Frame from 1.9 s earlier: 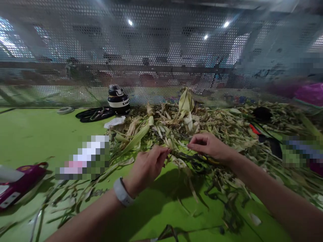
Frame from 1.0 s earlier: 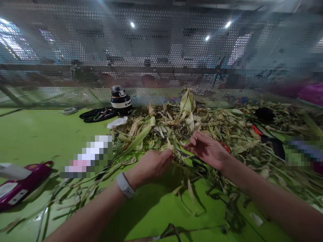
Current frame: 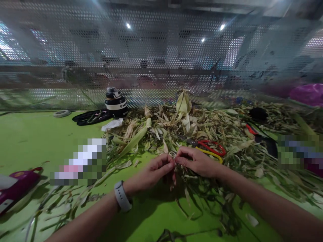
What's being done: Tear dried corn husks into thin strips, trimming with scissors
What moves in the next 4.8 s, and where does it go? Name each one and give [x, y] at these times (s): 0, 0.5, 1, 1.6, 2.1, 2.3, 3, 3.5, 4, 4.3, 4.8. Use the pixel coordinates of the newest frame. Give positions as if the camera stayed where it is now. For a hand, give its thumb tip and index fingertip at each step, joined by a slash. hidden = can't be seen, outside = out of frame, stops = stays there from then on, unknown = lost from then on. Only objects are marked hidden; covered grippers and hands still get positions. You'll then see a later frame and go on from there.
dried corn husk piece: [174, 160] [176, 160] [174, 162] [175, 162] [175, 163] [174, 162] [179, 163] [182, 164] [172, 152] [169, 151] [178, 168]
left hand: [176, 164]/[174, 170] [174, 166]/[174, 174] [168, 169]/[169, 172] [172, 166]/[174, 171] [171, 166]/[173, 171] [164, 165]/[166, 167] [174, 163]/[170, 172] [181, 173]/[176, 148] [171, 155]/[163, 138] [167, 152]/[162, 145] [182, 177]/[183, 178]
right hand: [175, 160]/[178, 162] [175, 156]/[179, 160] [176, 155]/[181, 160] [176, 156]/[179, 160] [175, 156]/[179, 161] [177, 153]/[181, 160] [182, 145]/[185, 151] [190, 142]/[192, 147] [191, 145]/[191, 154] [191, 141]/[196, 146] [173, 159]/[183, 170]

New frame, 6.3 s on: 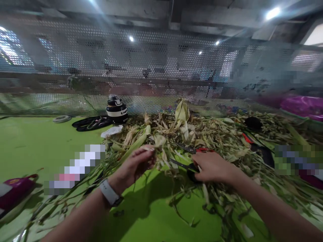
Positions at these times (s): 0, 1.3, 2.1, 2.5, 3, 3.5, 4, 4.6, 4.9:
dried corn husk piece: [159, 148] [161, 148] [158, 147] [162, 151] [163, 152] [163, 153] [163, 150] [159, 147] [160, 148]
black-handled scissors with yellow accents: [188, 169] [194, 149] [184, 148] [181, 152] [180, 153] [179, 155] [183, 151] stops
left hand: [152, 152]/[152, 149] [157, 152]/[155, 147] [151, 148]/[152, 144] [156, 151]/[157, 148] [158, 153]/[158, 149] [159, 155]/[159, 150] [159, 153]/[159, 147] [156, 151]/[156, 143] [158, 150]/[157, 144]
right hand: [198, 174]/[198, 168] [199, 164]/[193, 160] [187, 157]/[189, 151] [187, 159]/[187, 151] [186, 160]/[186, 153] [182, 162]/[186, 157] [184, 160]/[189, 158] [186, 159]/[188, 153] [187, 158]/[188, 153]

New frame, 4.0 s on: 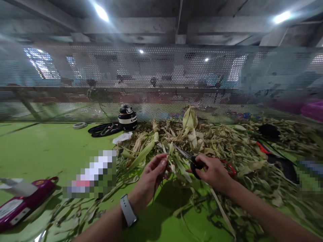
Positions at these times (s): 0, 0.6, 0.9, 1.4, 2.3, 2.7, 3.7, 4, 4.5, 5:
dried corn husk piece: [171, 159] [168, 156] [168, 156] [168, 157] [168, 157] [170, 160] [163, 157] [164, 156] [167, 160] [168, 160]
black-handled scissors with yellow accents: [191, 160] [190, 162] [191, 162] [191, 162] [191, 162] [192, 162] [186, 169] [185, 169] [186, 167] [188, 163]
left hand: [167, 162]/[167, 156] [165, 159]/[164, 152] [166, 159]/[165, 153] [167, 161]/[166, 154] [168, 161]/[168, 155] [170, 164]/[171, 156] [163, 158]/[159, 154] [163, 158]/[160, 155] [170, 163]/[166, 159] [169, 163]/[166, 158]
right hand: [192, 170]/[198, 168] [195, 169]/[197, 163] [196, 168]/[197, 163] [197, 169]/[198, 163] [198, 169]/[197, 163] [197, 169]/[197, 163] [187, 180]/[194, 176] [188, 179]/[193, 173] [191, 175]/[194, 169] [192, 171]/[196, 169]

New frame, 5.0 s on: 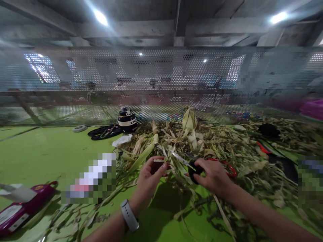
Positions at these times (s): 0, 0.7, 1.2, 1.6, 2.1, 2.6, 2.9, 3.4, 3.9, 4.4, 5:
dried corn husk piece: [168, 162] [173, 165] [174, 170] [174, 171] [174, 172] [173, 168] [170, 164] [165, 159] [170, 164] [168, 164] [166, 162]
black-handled scissors with yellow accents: [188, 165] [194, 176] [191, 180] [191, 181] [191, 182] [190, 178] [195, 169] [190, 174] [191, 172] [191, 172] [190, 176]
left hand: [169, 165]/[166, 160] [170, 168]/[171, 167] [173, 173]/[172, 173] [174, 174]/[172, 174] [174, 174]/[173, 175] [173, 170]/[173, 170] [169, 165]/[168, 161] [161, 158]/[158, 155] [168, 164]/[164, 161] [170, 166]/[168, 161] [164, 160]/[162, 156]
right hand: [192, 173]/[196, 170] [191, 188]/[196, 181] [190, 191]/[194, 186] [189, 191]/[193, 186] [188, 192]/[194, 187] [186, 188]/[195, 183] [188, 173]/[197, 172] [186, 181]/[194, 180] [185, 181]/[194, 179] [185, 180]/[196, 178] [186, 186]/[193, 182]

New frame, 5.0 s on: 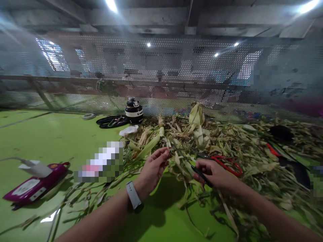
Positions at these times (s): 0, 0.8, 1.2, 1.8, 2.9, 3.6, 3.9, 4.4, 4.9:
dried corn husk piece: [172, 154] [173, 153] [176, 158] [177, 158] [175, 157] [179, 163] [188, 167] [190, 174] [188, 174]
black-handled scissors with yellow accents: [196, 170] [198, 164] [195, 169] [195, 169] [195, 167] [189, 179] [191, 181] stops
left hand: [170, 153]/[168, 149] [170, 152]/[163, 152] [175, 157]/[167, 157] [175, 157]/[168, 157] [174, 156]/[169, 150] [179, 160]/[178, 156] [185, 167]/[181, 164] [196, 181]/[190, 164] [192, 173]/[187, 165]
right hand: [191, 179]/[198, 176] [192, 168]/[199, 171] [190, 177]/[197, 175] [189, 175]/[198, 175] [194, 173]/[200, 172] [196, 176]/[192, 174] [192, 169]/[197, 177] [191, 171]/[195, 177] [193, 175]/[200, 184]

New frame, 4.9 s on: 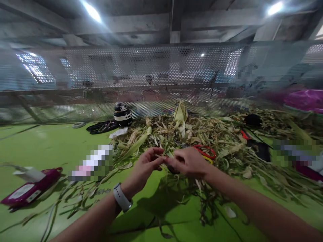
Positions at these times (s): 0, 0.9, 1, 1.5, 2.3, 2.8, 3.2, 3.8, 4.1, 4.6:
dried corn husk piece: [166, 159] [166, 155] [170, 151] [170, 146] [169, 151] [167, 150] [167, 148] [165, 145] stops
left hand: [168, 157]/[165, 152] [167, 154]/[168, 152] [169, 153]/[170, 148] [169, 144]/[169, 146] [171, 143]/[164, 155] [166, 142]/[165, 144] [170, 145]/[167, 151] [164, 144]/[164, 145] stops
right hand: [168, 158]/[177, 166] [192, 127]/[192, 129] [178, 144]/[179, 144] [172, 152]/[169, 155] [168, 160]/[165, 159] [168, 158]/[170, 163] [170, 151]/[169, 158] [184, 132]/[180, 133] [179, 137]/[175, 141] [172, 117]/[171, 120]

